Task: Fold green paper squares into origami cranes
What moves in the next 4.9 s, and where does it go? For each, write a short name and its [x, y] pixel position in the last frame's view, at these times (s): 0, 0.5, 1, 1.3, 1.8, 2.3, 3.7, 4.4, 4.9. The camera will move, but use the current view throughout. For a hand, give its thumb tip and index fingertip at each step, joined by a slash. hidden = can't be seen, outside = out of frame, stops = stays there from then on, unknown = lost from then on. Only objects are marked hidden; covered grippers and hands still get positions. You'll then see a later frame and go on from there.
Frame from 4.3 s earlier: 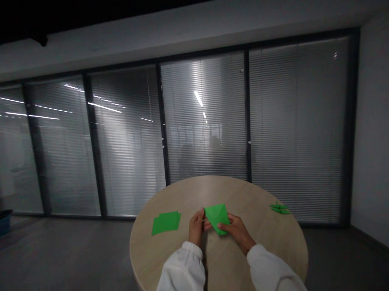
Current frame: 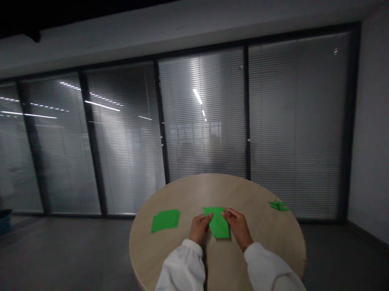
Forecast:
partly folded green origami paper: [219, 222] [211, 224] [211, 225] [211, 224] [213, 227] [214, 229] [213, 234] [215, 235] [216, 239]
left hand: [213, 213]/[214, 221] [207, 211]/[208, 219] [207, 209]/[209, 213] [211, 214]/[209, 215] [216, 218]/[212, 215] [216, 219]/[213, 216] [208, 209]/[210, 216] [214, 215]/[212, 220] [218, 219]/[214, 222]
right hand: [222, 213]/[221, 210] [216, 221]/[211, 217] [217, 224]/[210, 219] [218, 222]/[212, 214] [215, 222]/[217, 228] [213, 227]/[215, 230] [213, 234]/[215, 238] [213, 233]/[215, 236] [215, 224]/[215, 230]

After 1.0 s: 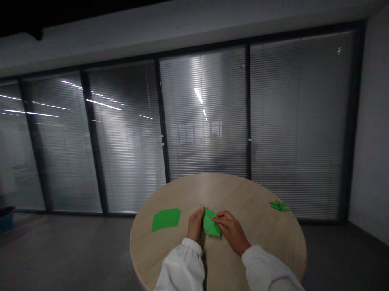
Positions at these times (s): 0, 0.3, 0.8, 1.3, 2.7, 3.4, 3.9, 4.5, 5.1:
partly folded green origami paper: [211, 224] [211, 223] [213, 227] [214, 229] [213, 233] [215, 234] [216, 238] [215, 236] [213, 229]
left hand: [207, 208]/[209, 212] [211, 213]/[209, 214] [216, 217]/[213, 214] [217, 218]/[214, 215] [208, 209]/[210, 215] [215, 215]/[212, 219] [218, 218]/[215, 221] [214, 214]/[211, 219] [211, 213]/[209, 215]
right hand: [217, 223]/[211, 219] [218, 221]/[212, 214] [215, 222]/[217, 228] [214, 226]/[215, 229] [213, 234]/[216, 238] [213, 233]/[216, 236] [215, 223]/[215, 229] stops

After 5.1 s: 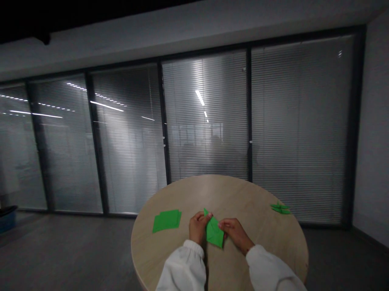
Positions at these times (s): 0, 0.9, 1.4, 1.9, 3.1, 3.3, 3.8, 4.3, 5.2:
partly folded green origami paper: [214, 231] [211, 231] [212, 230] [217, 214] [218, 225] [218, 226] [213, 227] [212, 229] [216, 234]
left hand: [212, 215]/[210, 217] [208, 212]/[208, 215] [202, 208]/[207, 212] [217, 226]/[213, 204] [215, 216]/[216, 219] [212, 213]/[213, 221] [208, 212]/[210, 219] [211, 215]/[209, 218] [216, 218]/[214, 216]
right hand: [217, 224]/[218, 231] [217, 225]/[218, 232] [218, 224]/[219, 232] [224, 216]/[222, 220] [222, 217]/[221, 214] [223, 216]/[220, 209] [221, 221]/[214, 218] [218, 224]/[211, 223] [217, 225]/[219, 231]

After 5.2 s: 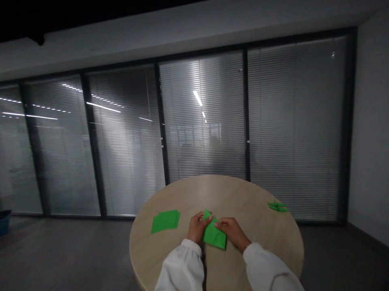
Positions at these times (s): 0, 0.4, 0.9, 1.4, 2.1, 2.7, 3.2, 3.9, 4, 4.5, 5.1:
left hand: [214, 218]/[212, 216] [214, 217]/[212, 219] [215, 218]/[213, 219] [214, 217]/[211, 222] [212, 216]/[211, 221] [208, 212]/[210, 221] [218, 223]/[212, 227] [217, 222]/[211, 227] [217, 222]/[210, 227] [218, 224]/[213, 226] [218, 226]/[214, 223]
right hand: [215, 225]/[218, 231] [214, 226]/[218, 231] [214, 226]/[217, 232] [214, 230]/[216, 234] stops

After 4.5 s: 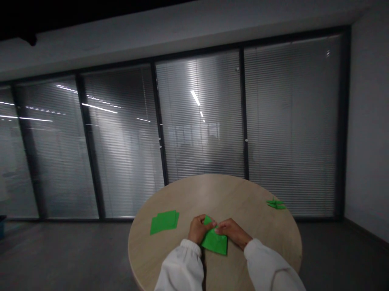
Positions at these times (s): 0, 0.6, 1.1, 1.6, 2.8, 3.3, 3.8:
partly folded green origami paper: [215, 239] [214, 239] [215, 233] [220, 238] [209, 220] stops
left hand: [217, 223]/[213, 225] [217, 225]/[213, 222] [214, 219]/[207, 214] [219, 224]/[216, 231] [208, 214]/[210, 221] stops
right hand: [215, 231]/[216, 236] [215, 228]/[219, 237] [218, 222]/[220, 225] [217, 220]/[219, 222] [220, 216]/[215, 208] [211, 231]/[210, 227] [213, 229]/[210, 227]

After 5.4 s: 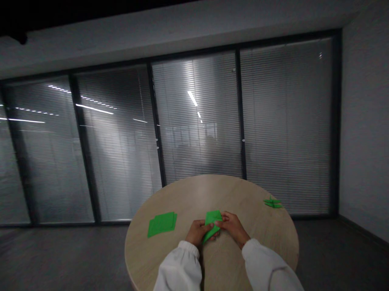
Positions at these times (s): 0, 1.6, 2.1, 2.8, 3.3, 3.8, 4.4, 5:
partly folded green origami paper: [212, 223] [221, 215] [220, 212] [222, 211] [222, 211] [221, 211] [220, 211] [216, 213]
right hand: [215, 223]/[216, 218] [222, 212]/[222, 214] [217, 217]/[218, 216] [220, 215]/[221, 213] [220, 214]/[221, 211] [219, 215]/[221, 212] [218, 215]/[220, 211] [214, 220]/[215, 214]

